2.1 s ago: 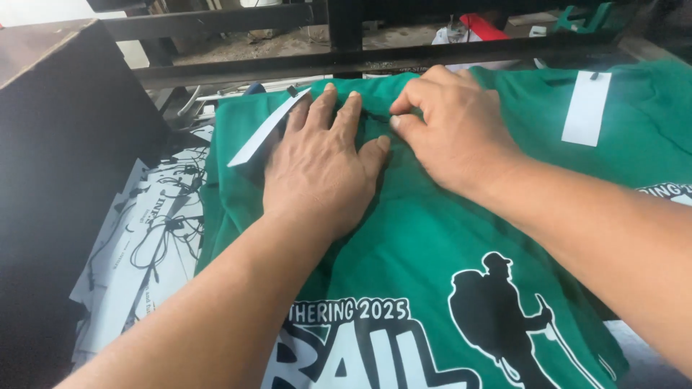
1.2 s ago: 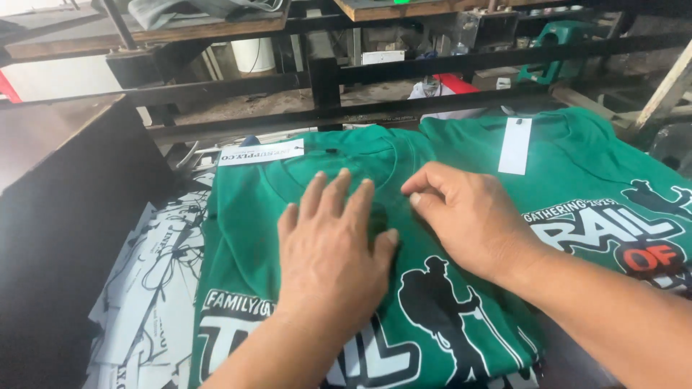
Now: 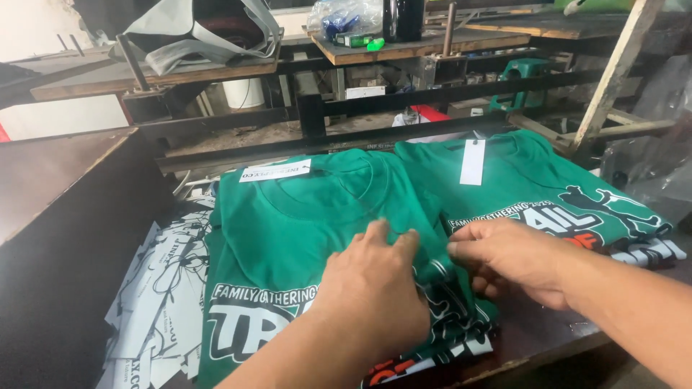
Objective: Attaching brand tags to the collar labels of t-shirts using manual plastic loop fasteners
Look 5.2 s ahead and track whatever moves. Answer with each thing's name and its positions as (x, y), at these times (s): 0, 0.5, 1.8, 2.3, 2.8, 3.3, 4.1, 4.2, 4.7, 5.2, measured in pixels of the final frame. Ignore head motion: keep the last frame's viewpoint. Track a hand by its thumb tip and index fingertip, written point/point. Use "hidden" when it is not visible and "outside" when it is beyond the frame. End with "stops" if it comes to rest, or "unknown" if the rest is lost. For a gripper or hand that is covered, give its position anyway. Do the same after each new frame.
green printed t-shirt: (330, 246) (325, 257) (321, 259) (313, 244) (299, 235) (300, 232) (311, 241) (338, 230) (461, 208) (472, 231)
white brand tag with black loop: (276, 171) (276, 171) (276, 171) (277, 175) (244, 180) (249, 179) (285, 172) (315, 159) (452, 128) (477, 142)
left hand: (415, 293)/(410, 251) (407, 266)/(400, 247) (440, 327)/(396, 231) (376, 235)/(364, 269) (249, 215)/(264, 207) (260, 212)/(281, 203) (358, 194)/(379, 207) (394, 183)/(409, 202) (562, 159)/(560, 194) (592, 197)/(583, 221)
right hand: (447, 248)/(451, 255) (451, 227)/(450, 240) (443, 171)/(412, 186) (439, 160)/(401, 184) (411, 127)/(364, 148) (327, 111)/(317, 136) (393, 176)/(394, 117) (419, 162)/(422, 108) (521, 157)/(516, 111) (527, 172)/(529, 136)

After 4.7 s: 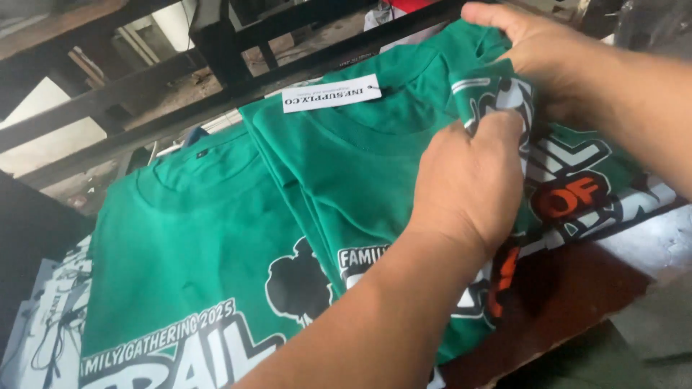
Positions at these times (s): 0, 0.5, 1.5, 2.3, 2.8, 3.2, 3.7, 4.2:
green printed t-shirt: (400, 184) (463, 180) (511, 135) (463, 145) (493, 137) (480, 128) (455, 156) (345, 201)
white brand tag with black loop: (331, 94) (373, 102) (411, 79) (395, 90) (401, 86) (406, 83) (403, 88) (390, 97)
left hand: (502, 113)/(518, 155) (570, 145)/(564, 178) outside/(598, 109) (606, 201)/(539, 143) (633, 212)/(567, 139) (626, 197)/(569, 141) (455, 153)/(398, 115) (357, 155)/(333, 125)
right hand: (476, 86)/(464, 12) (495, 98)/(495, 41) (528, 92)/(523, 12) (552, 118)/(541, 45) (588, 86)/(565, 36) (594, 98)/(579, 51) (484, 91)/(501, 63) (512, 97)/(510, 80)

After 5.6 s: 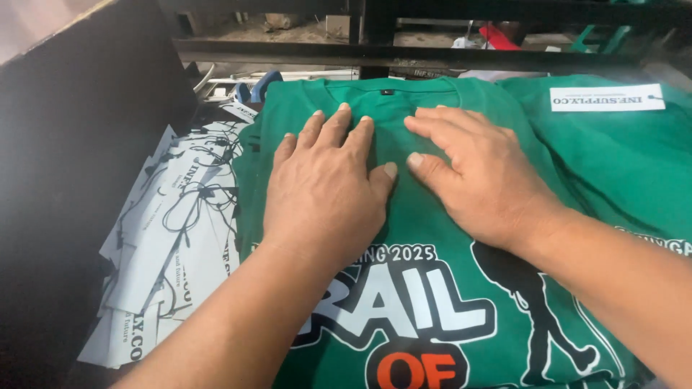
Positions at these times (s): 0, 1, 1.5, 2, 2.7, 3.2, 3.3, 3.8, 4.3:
white brand tag with black loop: hidden hidden hidden (176, 175) (188, 158) (156, 88) (140, 112) (217, 66) (379, 113)
left hand: (392, 165)/(364, 120) (379, 161)/(357, 125) (352, 138)/(342, 114) (184, 188)/(171, 192) (165, 146)/(164, 151) (154, 72)/(144, 74) (126, 61)/(140, 64) outside (349, 64)/(376, 52)

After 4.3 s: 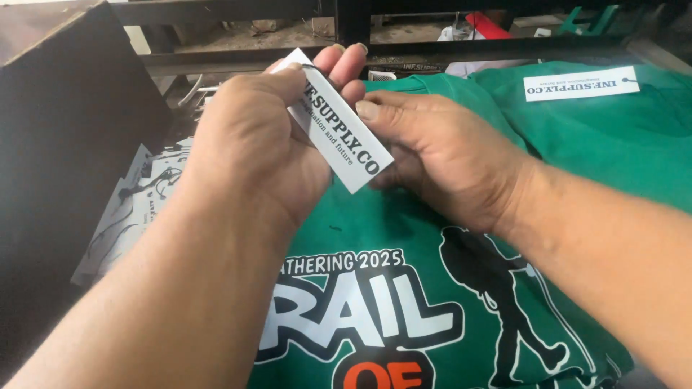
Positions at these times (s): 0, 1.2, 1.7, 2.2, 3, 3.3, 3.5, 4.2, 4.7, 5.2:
white brand tag with black loop: (333, 121) (264, 133) (268, 161) (269, 151) (265, 161) (264, 162) (262, 168) (261, 171) hidden hidden
left hand: (294, 75)/(324, 60) (255, 84)/(261, 66) (362, 134)/(369, 109) (343, 138)/(344, 146) (370, 129)/(364, 139) (355, 137)/(350, 144) (348, 137)/(344, 143) (346, 137)/(343, 142) (322, 102)/(320, 109) (322, 106)/(321, 113)
right hand: (356, 103)/(323, 115) (370, 116)/(366, 127) (379, 126)/(384, 137) (394, 126)/(398, 144) (401, 120)/(409, 138) (383, 137)/(386, 106) (373, 140)/(381, 108) (370, 148)/(380, 109) stops

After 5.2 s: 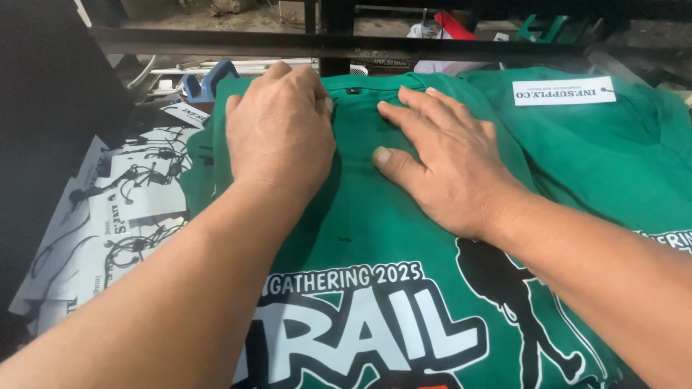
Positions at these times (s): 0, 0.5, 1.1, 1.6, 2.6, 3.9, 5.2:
left hand: (321, 99)/(320, 108) (320, 95)/(319, 107) (319, 103)/(312, 112) (316, 103)/(312, 110) (315, 104)/(312, 105) (321, 87)/(323, 95) (329, 80)/(323, 96)
right hand: (378, 147)/(383, 106) (377, 148)/(382, 108) (379, 147)/(383, 105) (377, 147)/(383, 103) (378, 149)/(383, 105) (386, 120)/(389, 104) (364, 101)/(362, 77)

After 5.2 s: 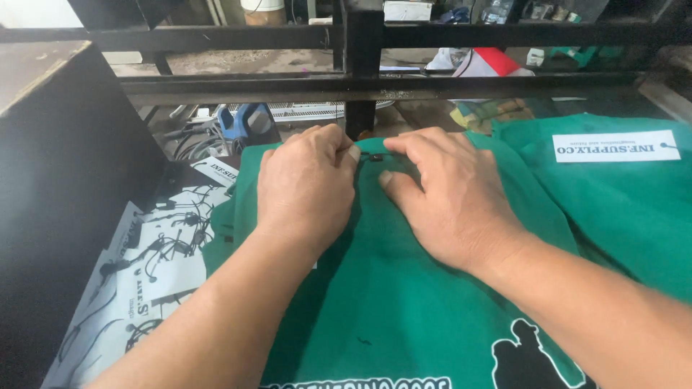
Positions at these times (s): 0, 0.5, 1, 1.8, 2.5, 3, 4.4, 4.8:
left hand: (351, 152)/(345, 166) (352, 149)/(348, 164) (368, 145)/(362, 152) (365, 139)/(352, 161) (370, 153)/(364, 161) (352, 154)/(348, 168) (356, 152)/(351, 161) (348, 146)/(347, 160)
right hand: (387, 178)/(385, 149) (389, 181)/(385, 150) (394, 165)/(390, 145) (384, 151)/(379, 147) (386, 151)/(380, 156) (413, 170)/(388, 172) (401, 166)/(385, 157) (400, 165)/(385, 157)

